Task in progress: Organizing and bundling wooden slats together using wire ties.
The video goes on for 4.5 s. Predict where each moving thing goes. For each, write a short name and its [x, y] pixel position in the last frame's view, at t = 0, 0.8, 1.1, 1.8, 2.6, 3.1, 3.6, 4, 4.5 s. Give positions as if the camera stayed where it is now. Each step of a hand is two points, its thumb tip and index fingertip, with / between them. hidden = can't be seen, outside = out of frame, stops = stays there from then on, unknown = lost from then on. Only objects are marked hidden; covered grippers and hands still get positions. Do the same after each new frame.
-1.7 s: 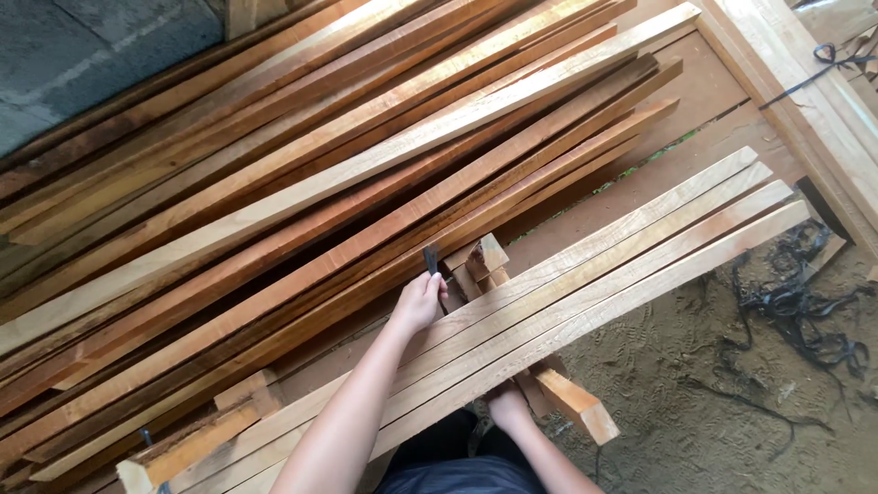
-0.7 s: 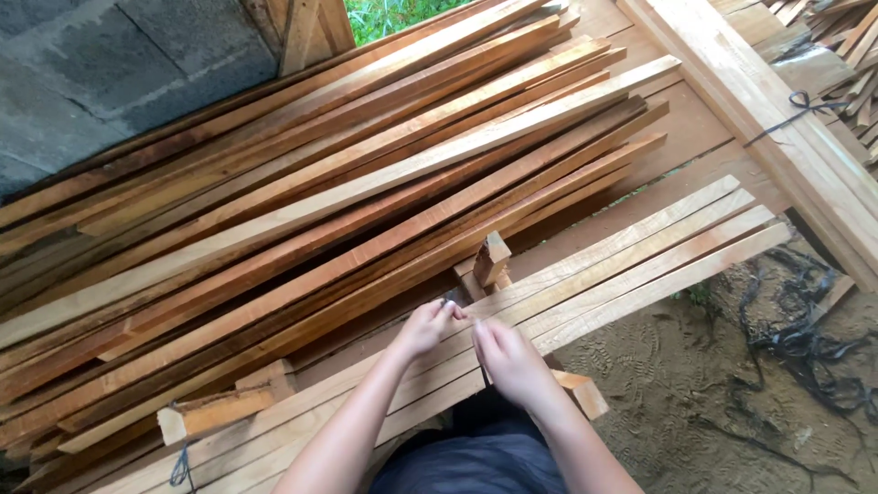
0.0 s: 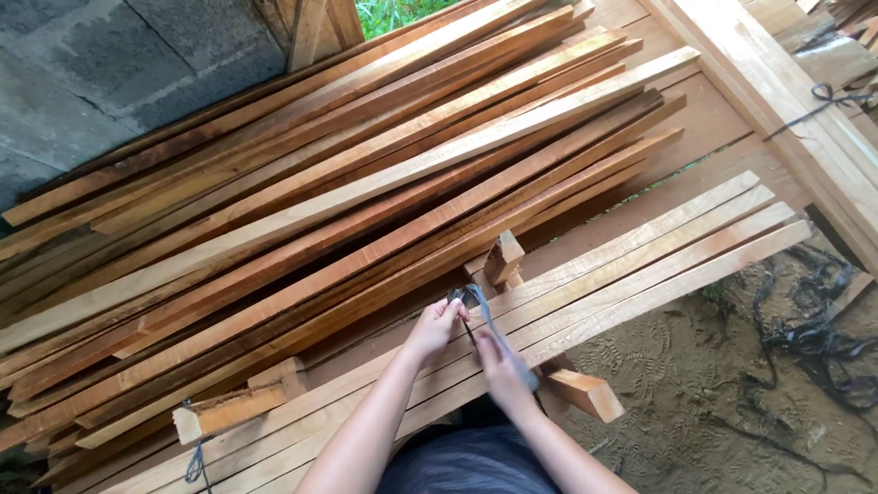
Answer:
black plastic tie strip: [469, 313] [462, 292] [459, 302] [468, 304] [461, 323] [459, 306] [463, 308] [463, 307] [467, 313]
left hand: [459, 303]/[466, 318] [449, 303]/[452, 306] [455, 306]/[458, 315] [461, 316]/[462, 320] [457, 308]/[465, 315] stops
right hand: [494, 333]/[482, 329] [459, 316]/[461, 321] [459, 319]/[460, 325] [465, 323]/[472, 318] [467, 331]/[464, 330] [466, 321]/[460, 310] [472, 332]/[465, 329] [470, 315]/[467, 319] [478, 332]/[473, 327]

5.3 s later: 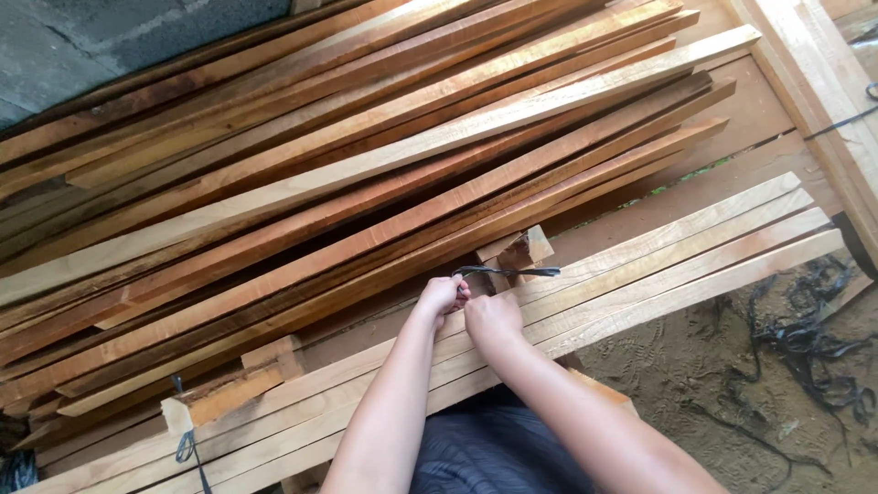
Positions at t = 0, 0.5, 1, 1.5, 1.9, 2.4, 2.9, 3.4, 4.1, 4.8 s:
left hand: [459, 275]/[466, 288] [460, 280]/[464, 290] [462, 280]/[468, 293] [457, 280]/[463, 285] [448, 277]/[457, 288] [449, 279]/[459, 276] [436, 300]/[439, 295] [450, 297]/[455, 292] [452, 274]/[461, 287] [451, 279]/[461, 286]
right hand: [479, 318]/[482, 325] [466, 315]/[476, 328] [465, 290]/[464, 303] [468, 309]/[469, 320] [463, 300]/[457, 298] [451, 295]/[450, 296] [450, 301]/[449, 298] [455, 284]/[458, 292] stops

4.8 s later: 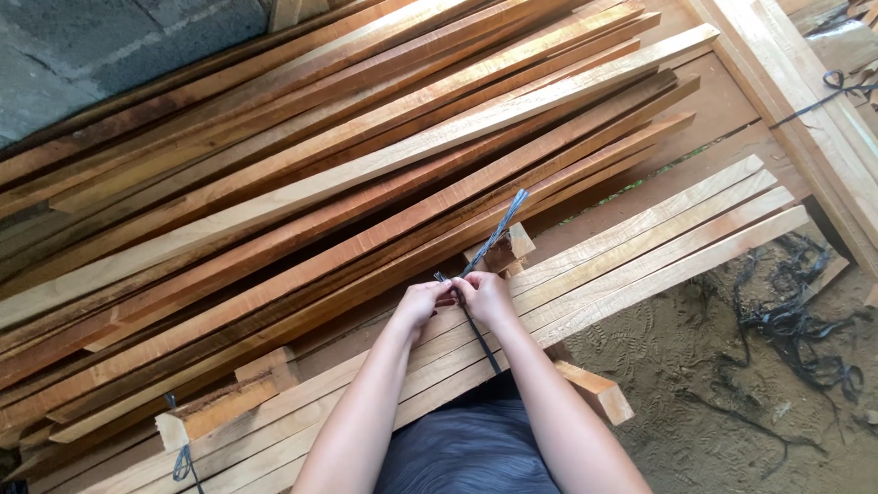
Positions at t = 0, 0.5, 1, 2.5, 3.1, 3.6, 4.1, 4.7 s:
right hand: [456, 281]/[458, 290] [457, 280]/[458, 293] [459, 301]/[460, 286] [461, 302]/[463, 306] [461, 301]/[462, 297] [460, 300]/[475, 288] [451, 302]/[465, 288] [459, 303]/[471, 308]

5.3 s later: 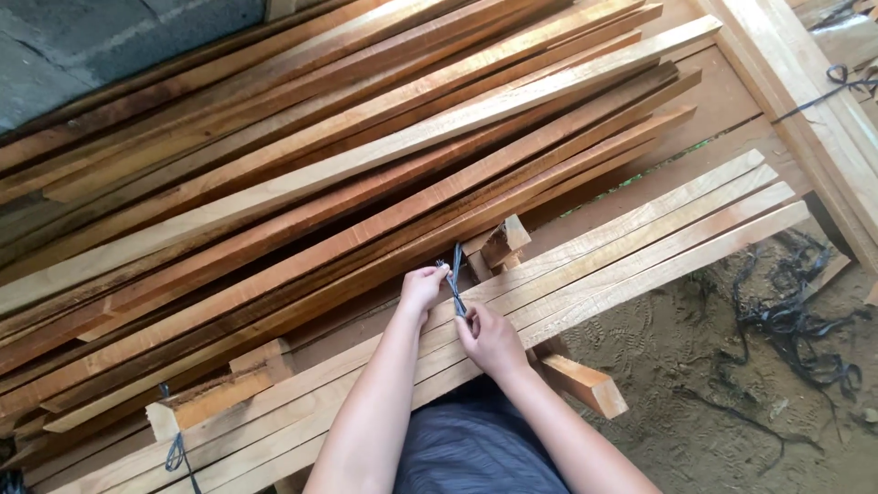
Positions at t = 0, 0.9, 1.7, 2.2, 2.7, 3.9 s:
left hand: [447, 267]/[451, 276] [448, 267]/[452, 275] [448, 266]/[454, 276] [448, 267]/[454, 276] [448, 265]/[451, 272] [414, 298]/[395, 285]
right hand: [457, 320]/[469, 320] [458, 328]/[460, 323] [437, 323]/[468, 316] [455, 312]/[459, 308] [450, 315]/[459, 316] [440, 330]/[440, 317]

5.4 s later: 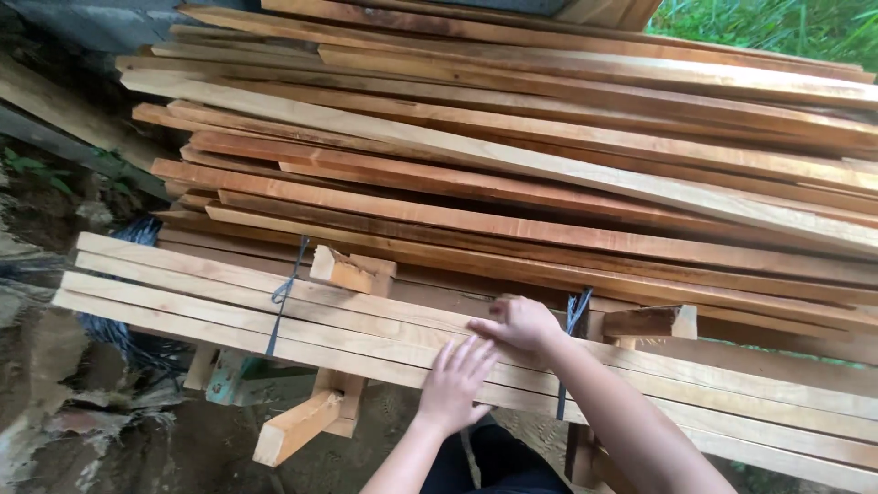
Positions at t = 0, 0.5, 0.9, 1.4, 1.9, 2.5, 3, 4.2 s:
bundle of pale wooden slats: [473, 357] [430, 346] [341, 340] [340, 338] [390, 344] [462, 367] [459, 384] [540, 435]
black plastic tie strip: [571, 329] [571, 329] [571, 329] [571, 329] [571, 329] [571, 329] [571, 329] [574, 425]
left hand: [491, 406]/[493, 351] [285, 438]/[299, 435] [236, 330]/[248, 345] [238, 329]/[248, 344] [248, 376]/[257, 371] [436, 395]/[453, 396] [439, 414]/[448, 401] [565, 354]/[568, 351]
right hand: [472, 327]/[495, 321] [290, 338]/[284, 320] [234, 300]/[283, 305] [232, 304]/[274, 301] [292, 338]/[283, 311] [448, 343]/[480, 327] [440, 385]/[482, 342] [561, 456]/[552, 450]

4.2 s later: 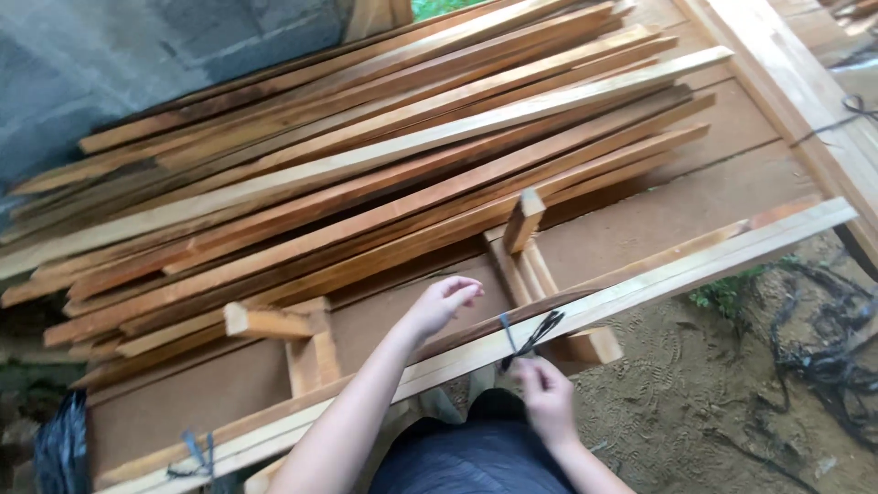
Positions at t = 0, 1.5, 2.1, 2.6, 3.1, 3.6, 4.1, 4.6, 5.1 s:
bundle of pale wooden slats: [460, 354] [496, 335] [448, 368] [431, 379] [316, 426] [262, 456] [330, 431] [384, 404] [389, 388]
black plastic tie strip: [521, 343] [508, 351] [541, 330] [541, 330] [541, 330] hidden hidden hidden hidden
left hand: [472, 289]/[479, 287] [522, 329]/[505, 298] [444, 392]/[440, 345] [454, 398]/[433, 369] outside outside/[225, 455] outside [380, 414]/[408, 405] [364, 396]/[392, 405]
right hand: [516, 371]/[510, 372] [522, 353]/[516, 368] [423, 333]/[457, 341] [415, 348]/[449, 356] [230, 447]/[259, 410] [168, 484]/[211, 491] [261, 418]/[289, 419] [414, 362]/[451, 369] [396, 363]/[430, 376]

